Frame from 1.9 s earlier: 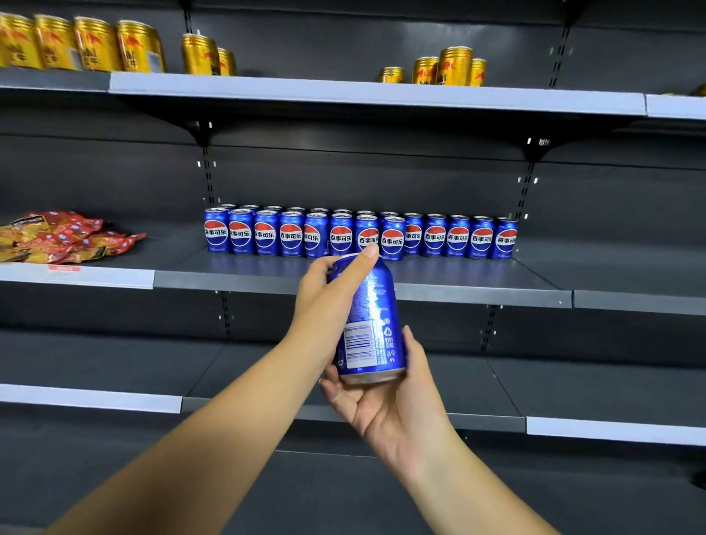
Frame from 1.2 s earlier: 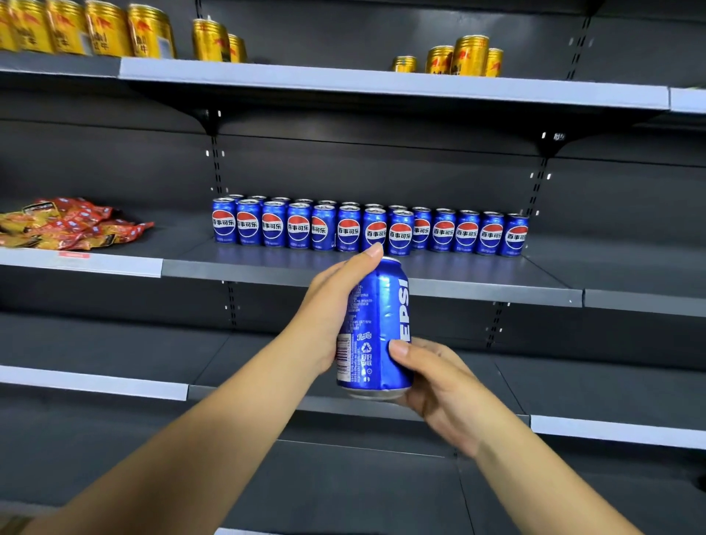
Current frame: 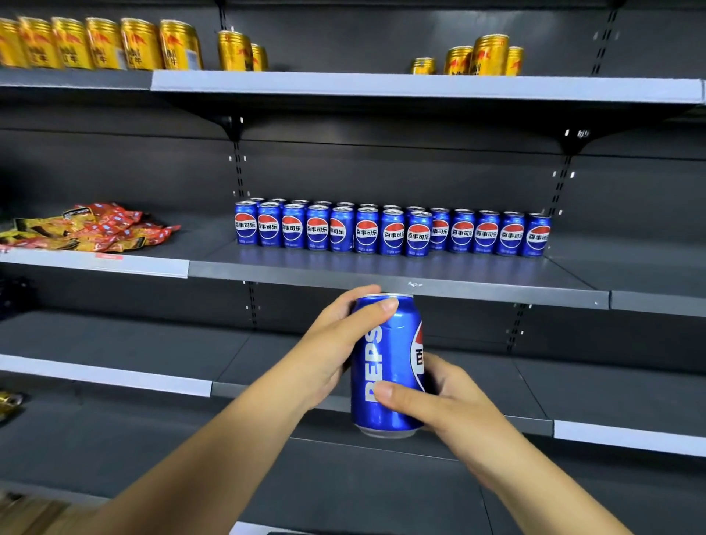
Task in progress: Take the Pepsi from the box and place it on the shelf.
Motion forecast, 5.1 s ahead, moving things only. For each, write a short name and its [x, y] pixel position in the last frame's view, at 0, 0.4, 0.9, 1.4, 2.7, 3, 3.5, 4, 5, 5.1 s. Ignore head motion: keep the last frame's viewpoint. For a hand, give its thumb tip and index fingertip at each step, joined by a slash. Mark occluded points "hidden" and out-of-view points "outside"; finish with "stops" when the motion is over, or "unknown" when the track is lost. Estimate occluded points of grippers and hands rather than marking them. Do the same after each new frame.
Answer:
blue Pepsi can: [387, 364] [390, 364] [356, 368] [322, 348] [473, 241] [472, 250] [463, 244] [446, 238] stops
left hand: [403, 311]/[393, 289] [419, 330]/[392, 299] [367, 326]/[385, 303] [328, 299]/[369, 291] [431, 240]/[440, 243] [432, 248]/[441, 252] [426, 252]/[429, 255] [421, 254]/[425, 255] [416, 256]/[421, 259] [416, 256]/[420, 258]
right hand: [374, 396]/[366, 364] [360, 405]/[380, 360] [367, 442]/[351, 385] [312, 405]/[315, 363] [462, 262]/[466, 244] [464, 273]/[463, 257] [456, 265]/[459, 248] [446, 258]/[452, 256] [452, 254]/[449, 254] [452, 255]/[450, 254]

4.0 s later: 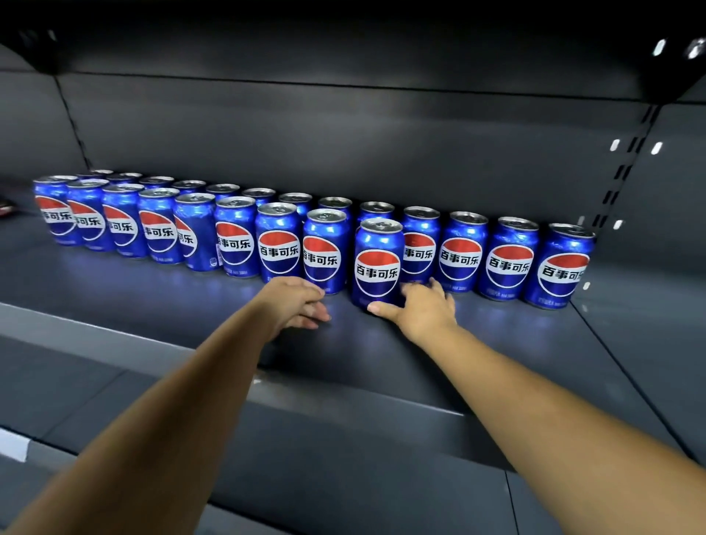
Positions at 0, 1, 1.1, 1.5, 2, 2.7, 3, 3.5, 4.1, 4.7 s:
left hand: [319, 292]/[322, 297] [315, 292]/[319, 300] [315, 292]/[318, 299] [315, 295]/[318, 301] [343, 303]/[338, 312] [66, 386]/[97, 368] outside outside outside outside
right hand: [368, 301]/[394, 292] [379, 295]/[373, 296] [379, 297]/[372, 297] [376, 307]/[370, 297] [344, 316]/[342, 297] [94, 412]/[136, 385] outside outside outside outside

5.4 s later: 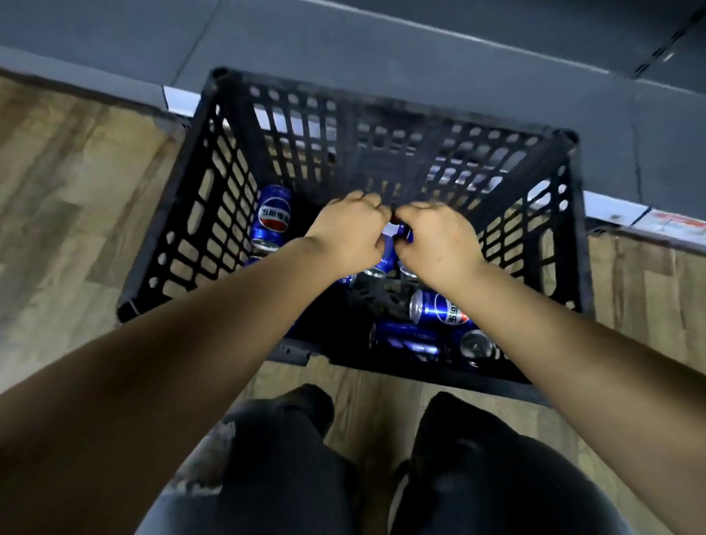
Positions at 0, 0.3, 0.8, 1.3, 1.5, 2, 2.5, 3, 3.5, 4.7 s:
blue Pepsi can: [441, 309] [441, 309] [441, 309] [431, 312] [430, 311] [429, 310] [449, 277] outside hidden hidden
left hand: [381, 227]/[381, 209] [381, 259]/[381, 250] [379, 287]/[375, 289] [363, 302]/[355, 300] [358, 303]/[352, 304] [357, 302]/[350, 297] [333, 263]/[323, 264] [226, 48]/[240, 123] unknown
right hand: [403, 233]/[399, 222] [400, 251]/[390, 254] [387, 280]/[378, 272] [412, 325]/[409, 304] [418, 313]/[401, 289] [421, 312]/[419, 291] [446, 284]/[445, 257] [540, 23]/outside unknown

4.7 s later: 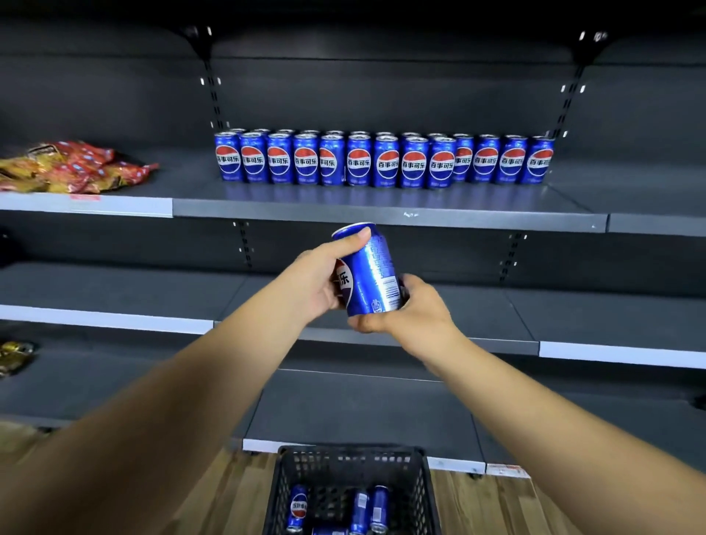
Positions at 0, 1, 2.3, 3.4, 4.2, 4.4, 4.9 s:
blue Pepsi can: [366, 271] [375, 260] [363, 238] [328, 234] [436, 197] [470, 173] [488, 168]
left hand: [374, 237]/[372, 254] [399, 213]/[373, 236] [379, 181]/[361, 198] [332, 172]/[348, 199] [387, 205]/[397, 209] [420, 186]/[430, 188] [457, 172]/[463, 174]
right hand: [347, 321]/[372, 290] [352, 309]/[384, 274] [331, 307]/[361, 256] [293, 293]/[317, 257] [406, 228]/[434, 214] [446, 200]/[469, 190] [469, 188]/[483, 181]

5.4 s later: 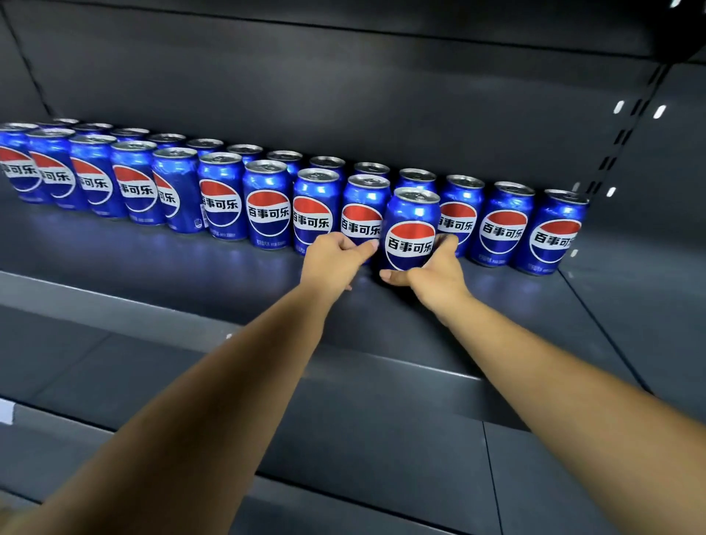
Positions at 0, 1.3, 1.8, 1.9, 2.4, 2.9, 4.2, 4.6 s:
left hand: [370, 240]/[356, 256] [300, 249]/[302, 250] [131, 277]/[128, 288] [95, 310]/[87, 324] [39, 479]/[43, 509] outside outside outside
right hand: [381, 271]/[425, 241] [417, 278]/[456, 246] [313, 374]/[361, 314] [287, 405]/[338, 341] outside/[270, 490] outside outside outside

